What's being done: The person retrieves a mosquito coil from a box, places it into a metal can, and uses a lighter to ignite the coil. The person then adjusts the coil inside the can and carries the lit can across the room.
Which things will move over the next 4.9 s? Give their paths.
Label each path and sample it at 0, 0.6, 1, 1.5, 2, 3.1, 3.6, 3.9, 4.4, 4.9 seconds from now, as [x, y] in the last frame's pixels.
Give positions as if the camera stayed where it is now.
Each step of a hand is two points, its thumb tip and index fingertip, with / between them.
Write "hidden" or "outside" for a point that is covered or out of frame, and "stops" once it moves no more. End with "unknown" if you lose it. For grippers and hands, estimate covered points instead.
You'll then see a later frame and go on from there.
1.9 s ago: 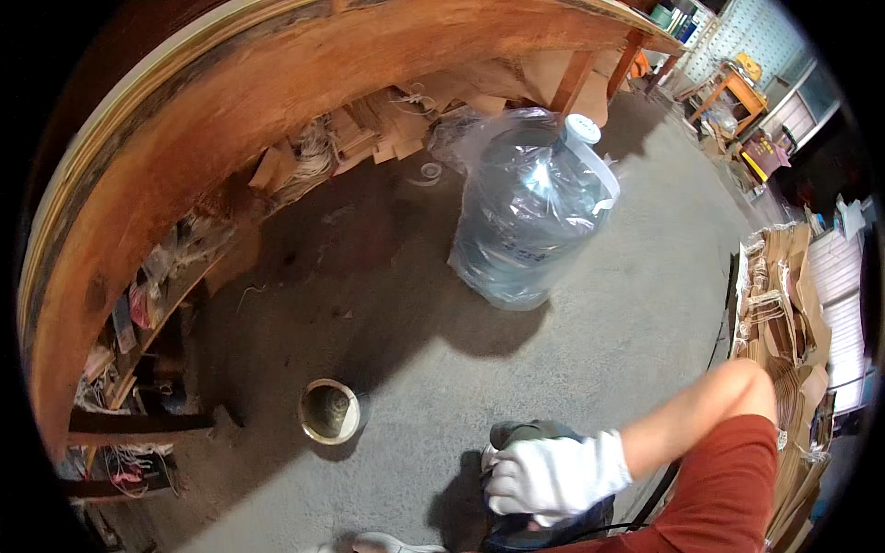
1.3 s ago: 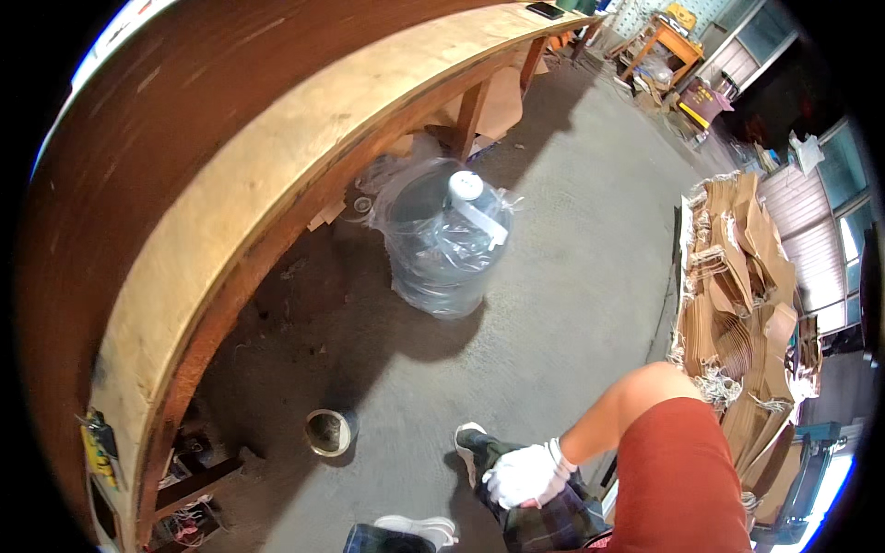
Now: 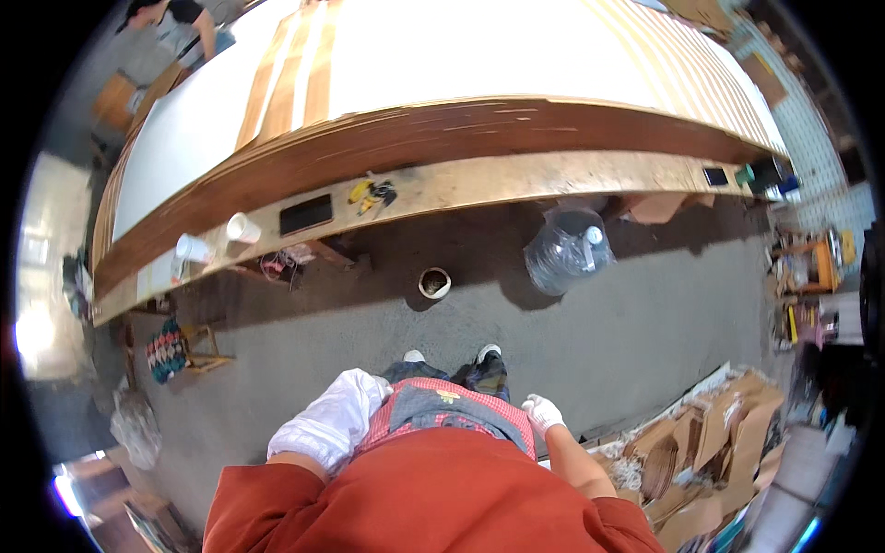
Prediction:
open cardboard box: hidden hidden hidden hidden [632, 219] [632, 219] [632, 219] [632, 219] [630, 215] [642, 245]
left hand: [384, 393]/[382, 391] [380, 406]/[384, 405] [423, 439]/[431, 441] [481, 432]/[487, 435] [495, 431]/[489, 433] [620, 341]/[612, 339] [622, 322]/[620, 319] [610, 312]/[610, 301] stops
right hand: [525, 403]/[528, 399] [482, 408]/[490, 398] [504, 413]/[505, 418] [547, 409]/[538, 408] [542, 459]/[533, 457] [651, 319]/[647, 315] [622, 248]/[622, 238] [623, 225]/[628, 215] [642, 219]/[641, 217] [644, 267]/[642, 268]

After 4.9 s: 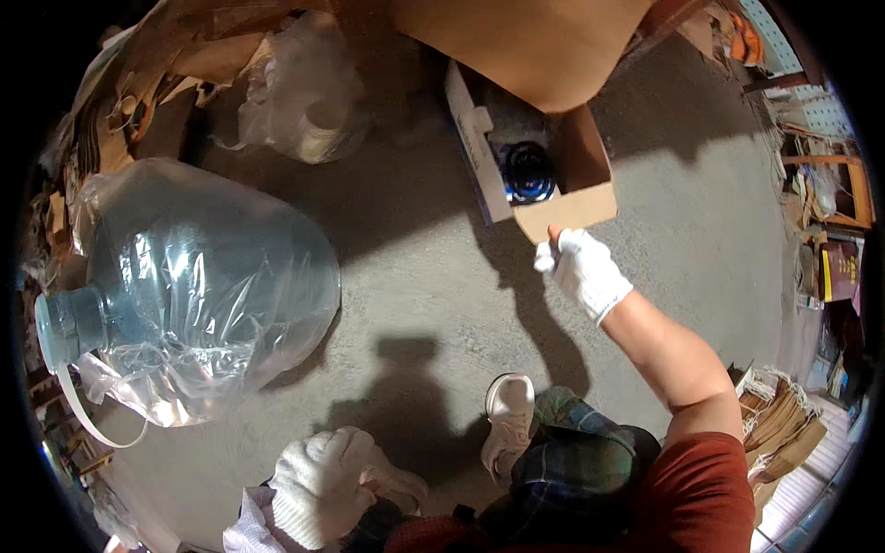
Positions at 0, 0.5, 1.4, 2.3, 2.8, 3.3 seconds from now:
black spiral mosquito coil: [527, 171] [527, 171] [533, 237] [511, 308] [454, 455] [432, 440]
open cardboard box: [532, 159] [530, 213] [530, 213] [530, 213] [530, 213] [536, 207]
left hand: [369, 489]/[375, 444] [370, 480]/[383, 437] [370, 494]/[380, 440] [404, 464]/[384, 411] [392, 471]/[403, 460] [388, 459]/[395, 456]
right hand: [555, 230]/[551, 231] [541, 336]/[534, 341] [554, 200]/[541, 198] [547, 262]/[543, 273] [478, 424]/[465, 425] [547, 295]/[537, 303]

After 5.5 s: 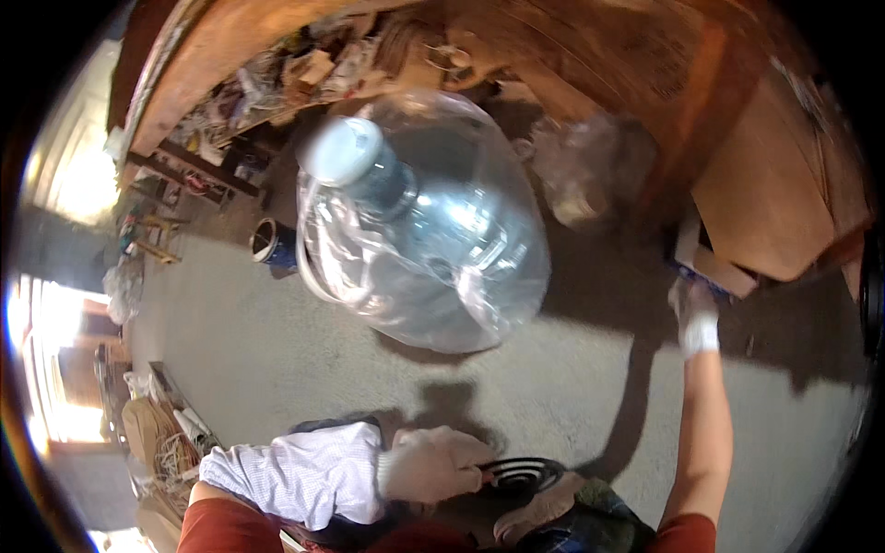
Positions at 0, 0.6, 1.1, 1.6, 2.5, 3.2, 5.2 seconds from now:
black spiral mosquito coil: [519, 477] [556, 457] outside outside [151, 504] [78, 337] [122, 371]
left hand: [475, 478]/[487, 469] [519, 464]/[524, 461] outside outside [151, 517]/[152, 512] [76, 362]/[77, 362] [119, 384]/[121, 388]
right hand: [696, 284]/[687, 279] [598, 468]/[584, 450] outside unknown

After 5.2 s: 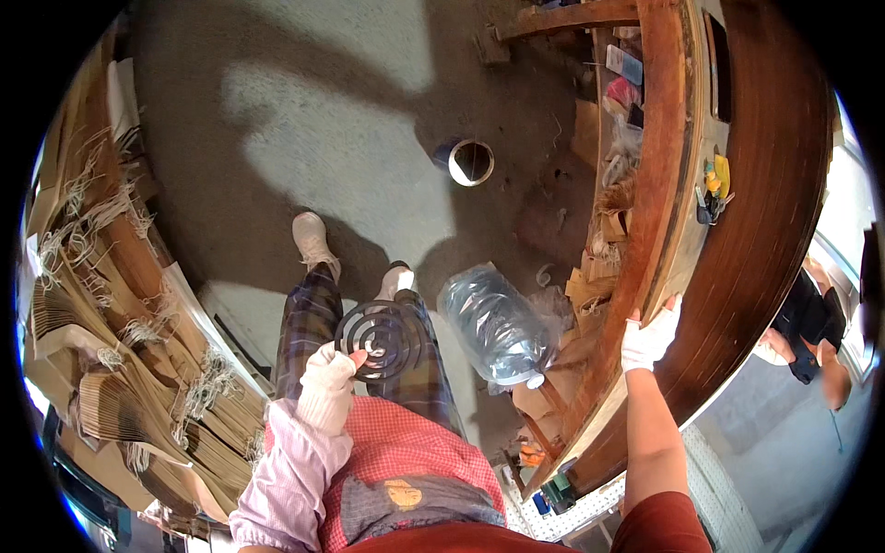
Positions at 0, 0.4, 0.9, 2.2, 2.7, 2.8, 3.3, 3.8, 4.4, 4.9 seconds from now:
black spiral mosquito coil: [378, 340] [371, 339] [369, 337] [356, 326] [380, 281] [385, 259] [397, 201] [420, 208] [360, 219] [371, 226]
left hand: [362, 351]/[360, 354] [353, 348]/[351, 353] [356, 346]/[353, 349] [336, 333]/[331, 337] [355, 282]/[356, 291] [358, 262]/[358, 270] [370, 204]/[367, 213] [398, 207]/[404, 207] [335, 220]/[336, 224] [341, 234]/[338, 236]
right hand: [640, 313]/[676, 296] [641, 313]/[677, 295] [641, 313]/[678, 296] [643, 315]/[679, 297] [638, 316]/[677, 300] [639, 317]/[678, 299] [460, 275]/[467, 258] [492, 201]/[498, 200] [474, 249]/[479, 241] [430, 280]/[434, 269]

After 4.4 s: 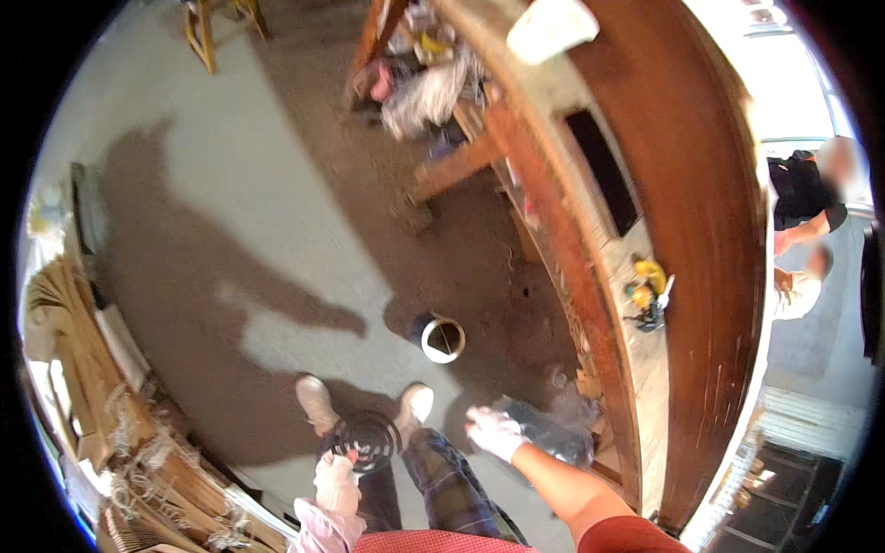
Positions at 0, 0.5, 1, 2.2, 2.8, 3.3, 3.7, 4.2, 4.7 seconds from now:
black spiral mosquito coil: [365, 442] [370, 469] [354, 472] [309, 368] [320, 298] [338, 290] [331, 278] [324, 256] [324, 209]
left hand: [346, 451]/[349, 452] [352, 482]/[351, 481] [343, 483]/[346, 486] [294, 381]/[298, 381] [308, 307]/[308, 308] [323, 308]/[321, 309] [312, 295]/[310, 298] [300, 260]/[309, 266] [294, 208]/[295, 223]
right hand: [466, 425]/[470, 412] [436, 475]/[437, 461] [438, 515]/[437, 500] [388, 431]/[389, 418] [384, 397]/[378, 381] [377, 394]/[369, 376] [373, 398]/[366, 380] [351, 361]/[347, 339] [416, 255]/[423, 250]

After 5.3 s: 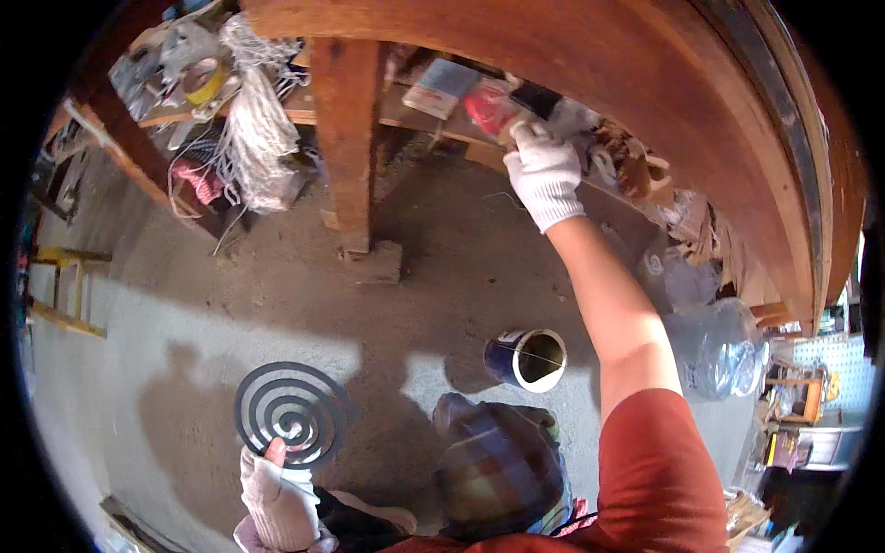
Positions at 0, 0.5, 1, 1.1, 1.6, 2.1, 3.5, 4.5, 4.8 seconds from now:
black spiral mosquito coil: [292, 416] [321, 408] [334, 408] [332, 410] [348, 409] [351, 406] [342, 435] [341, 419] [326, 411]
blue and white book: [441, 87] [441, 87] [441, 87] [441, 87] [441, 87] [441, 87] [424, 64] [460, 100] hidden
left hand: [270, 445]/[271, 424] [298, 437]/[300, 410] [307, 434]/[309, 413] [308, 435]/[310, 415] [327, 432]/[326, 420] [340, 430]/[329, 411] [327, 460]/[324, 446] [332, 451]/[325, 439] [315, 445]/[312, 429]
right hand: [516, 154]/[521, 138] [538, 183]/[551, 158] [539, 138]/[547, 123] [534, 135]/[544, 120] [580, 120]/[573, 105] [584, 214]/[590, 208] [456, 76]/[437, 62] [465, 144]/[465, 130] [418, 261]/[427, 257]

